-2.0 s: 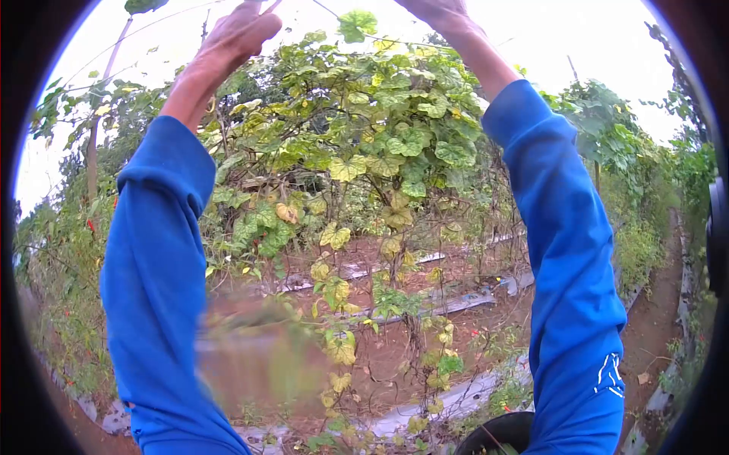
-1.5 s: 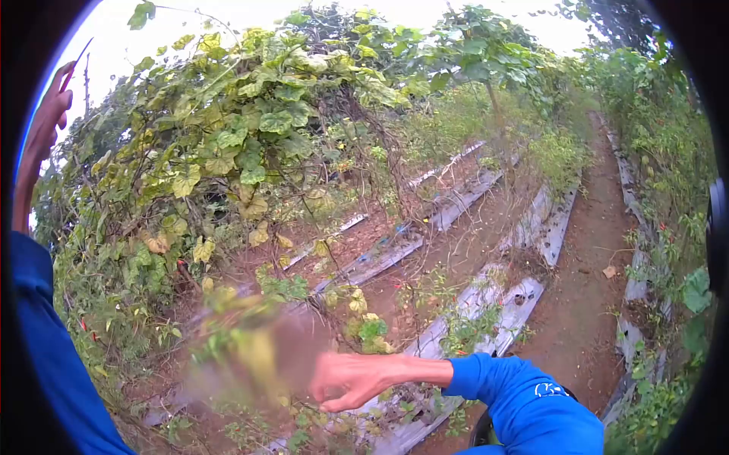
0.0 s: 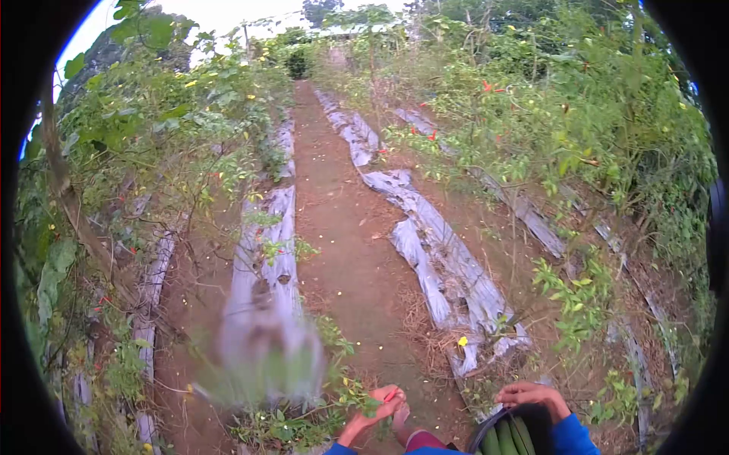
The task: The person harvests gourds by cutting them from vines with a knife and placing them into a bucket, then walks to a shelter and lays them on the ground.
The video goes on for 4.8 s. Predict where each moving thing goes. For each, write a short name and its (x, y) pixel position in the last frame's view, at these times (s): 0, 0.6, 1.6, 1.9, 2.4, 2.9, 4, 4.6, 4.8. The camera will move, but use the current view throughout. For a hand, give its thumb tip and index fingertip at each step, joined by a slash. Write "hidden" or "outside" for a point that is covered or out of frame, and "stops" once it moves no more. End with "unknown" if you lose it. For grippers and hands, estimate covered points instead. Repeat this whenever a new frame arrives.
red-handled knife: (391, 397) (317, 272) (319, 178) (322, 154) (305, 146) (295, 123) hidden (299, 99) (297, 98)
left hand: (401, 395)/(399, 399) (326, 268)/(326, 272) (324, 175)/(324, 180) (326, 153)/(327, 156) (310, 145)/(311, 148) (299, 122)/(299, 124) (296, 102)/(296, 104) stops
right hand: (501, 401)/(495, 402) (389, 267)/(392, 273) (358, 176)/(359, 183) (353, 146)/(353, 151) (336, 137)/(337, 143) (322, 123)/(321, 127) (309, 100)/(309, 103) (307, 95)/(306, 97) (305, 95)/(304, 97)

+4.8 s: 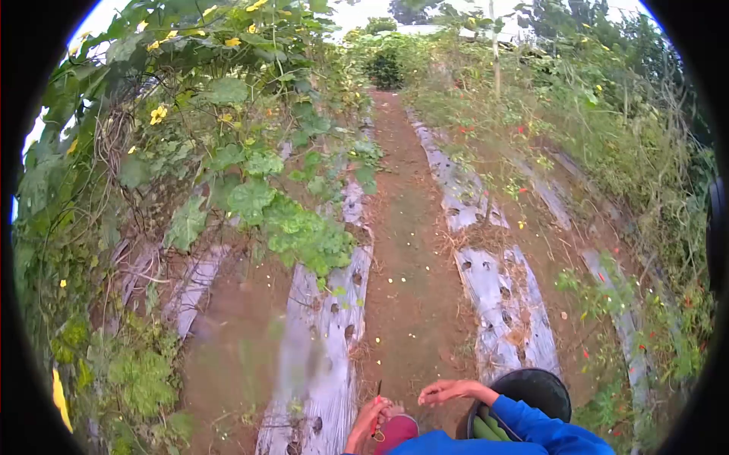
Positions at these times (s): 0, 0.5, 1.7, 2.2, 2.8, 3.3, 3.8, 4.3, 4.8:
red-handled knife: (377, 398) (378, 243) (383, 148) (375, 142) (379, 127) (375, 120) (372, 113) (377, 100) (384, 103)
left hand: (385, 401)/(389, 404) (385, 244)/(386, 248) (385, 147)/(387, 150) (376, 139)/(376, 141) (380, 127)/(380, 128) (376, 119)/(377, 121) (373, 113)/(374, 114) (377, 99)/(377, 100) (384, 102)/(385, 104)
right hand: (425, 400)/(421, 404) (417, 262)/(415, 269) (395, 144)/(395, 148) (398, 125)/(397, 130) (397, 114)/(397, 118) (388, 107)/(387, 110) (380, 104)/(380, 107) (384, 94)/(384, 97) (391, 93)/(391, 95)

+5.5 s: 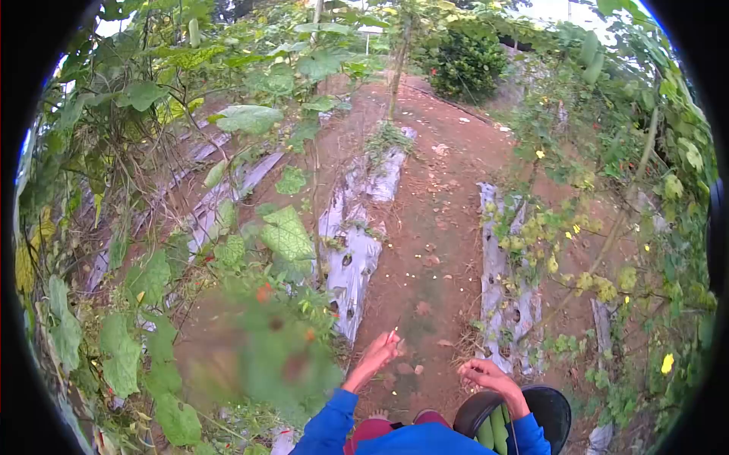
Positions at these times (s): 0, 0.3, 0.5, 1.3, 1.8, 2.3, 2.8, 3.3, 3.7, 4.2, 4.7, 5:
red-handled knife: (392, 336) (415, 281) (419, 265) (453, 172) (468, 125) (508, 80) (589, 39) (585, 40) (581, 42) (577, 44) (561, 88) (551, 112)
green gourd: (589, 48) (589, 48) (589, 48) (589, 48) (589, 48) (586, 59) (602, 60) (608, 78) (599, 78) (601, 77) (606, 117) (576, 235)
green gourd: (595, 67) (595, 67) (595, 67) (595, 67) (595, 67) (595, 67) (595, 67) (595, 67) (583, 63) (588, 64) (595, 113) (557, 236)
left hand: (394, 345)/(397, 342) (418, 286)/(419, 283) (425, 272)/(425, 272) (446, 171)/(447, 171) (469, 126)/(471, 127) (510, 83)/(511, 83) (587, 43)/(584, 40) (581, 37)/(575, 35) (577, 49)/(578, 50) (576, 51)/(570, 46) (554, 50)/(548, 46) (555, 113)/(549, 116)
right hand: (463, 373)/(458, 374) (461, 312)/(458, 316) (484, 269)/(479, 273) (553, 122)/(554, 120) (587, 52)/(599, 56) (582, 46)/(590, 53) (600, 55)/(596, 51) (611, 69)/(603, 65) (605, 71)/(593, 62) (610, 70)/(602, 61) (614, 111)/(598, 107) (572, 226)/(563, 242)

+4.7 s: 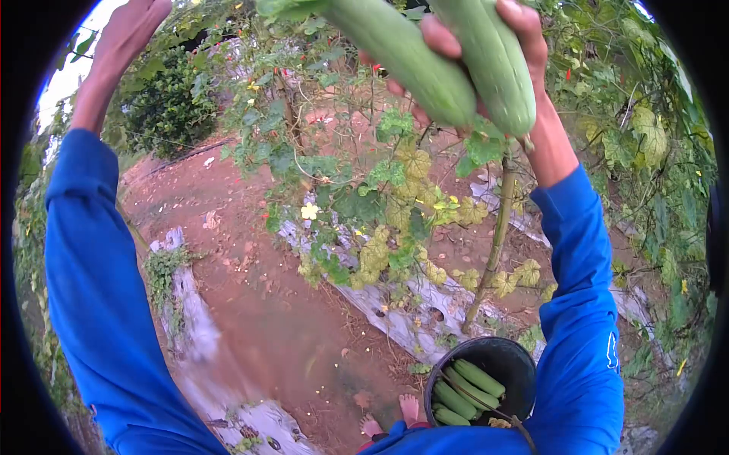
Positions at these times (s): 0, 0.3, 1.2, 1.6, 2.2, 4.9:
red-handled knife: (240, 70) (263, 145) (446, 41) (457, 48) (471, 39) hidden
green gourd: (492, 59) (504, 359) hidden hidden hidden hidden
green gourd: (404, 57) (469, 368) hidden hidden hidden hidden
short green gourd: (447, 94) (447, 94) (447, 94) (468, 102) (484, 108) hidden
left hand: outside/(161, 5) (274, 139)/(266, 153) (458, 48)/(448, 54) (479, 63)/(466, 66) (466, 42)/(449, 40) unknown
right hand: (533, 22)/(429, 33) (493, 367)/(482, 365) (522, 373)/(514, 378) (501, 185)/(497, 170) (504, 105)/(478, 111) unknown

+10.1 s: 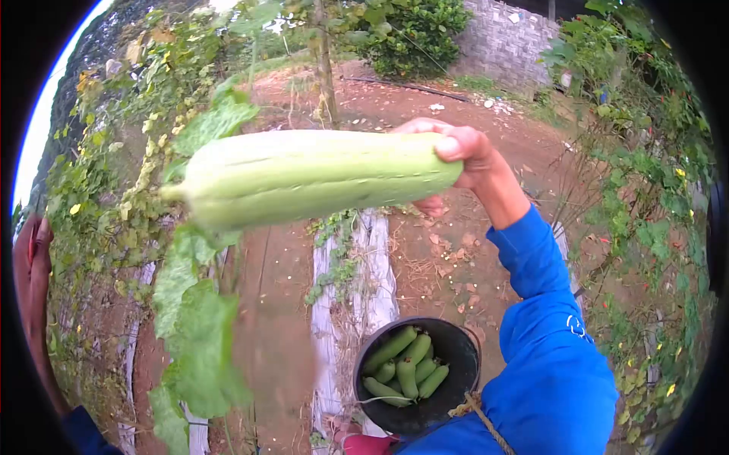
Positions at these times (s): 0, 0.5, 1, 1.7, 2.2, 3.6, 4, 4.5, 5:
red-handled knife: (34, 233) (414, 168) (448, 249) (457, 277) (388, 290) (487, 102) (506, 65) (557, 56) hidden
long pale green gourd: (319, 174) (538, 281) (614, 346) (554, 377) (557, 316) hidden hidden hidden hidden
green gourd: hidden hidden hidden hidden hidden hidden (572, 83) (555, 76) (550, 86)
left hand: (37, 225)/(33, 226) (389, 160)/(385, 154) (455, 256)/(452, 261) (464, 284)/(464, 288) (391, 285)/(392, 291) (487, 101)/(486, 103) (505, 66)/(505, 67) (553, 56)/(553, 56) (545, 61)/(546, 60)
right hand: (438, 151)/(375, 179) (560, 277)/(554, 291) (632, 350)/(622, 361) (571, 386)/(564, 394) (584, 294)/(578, 301) (586, 96)/(592, 103) (568, 77)/(576, 84) (558, 71)/(557, 74) (553, 84)/(548, 88)

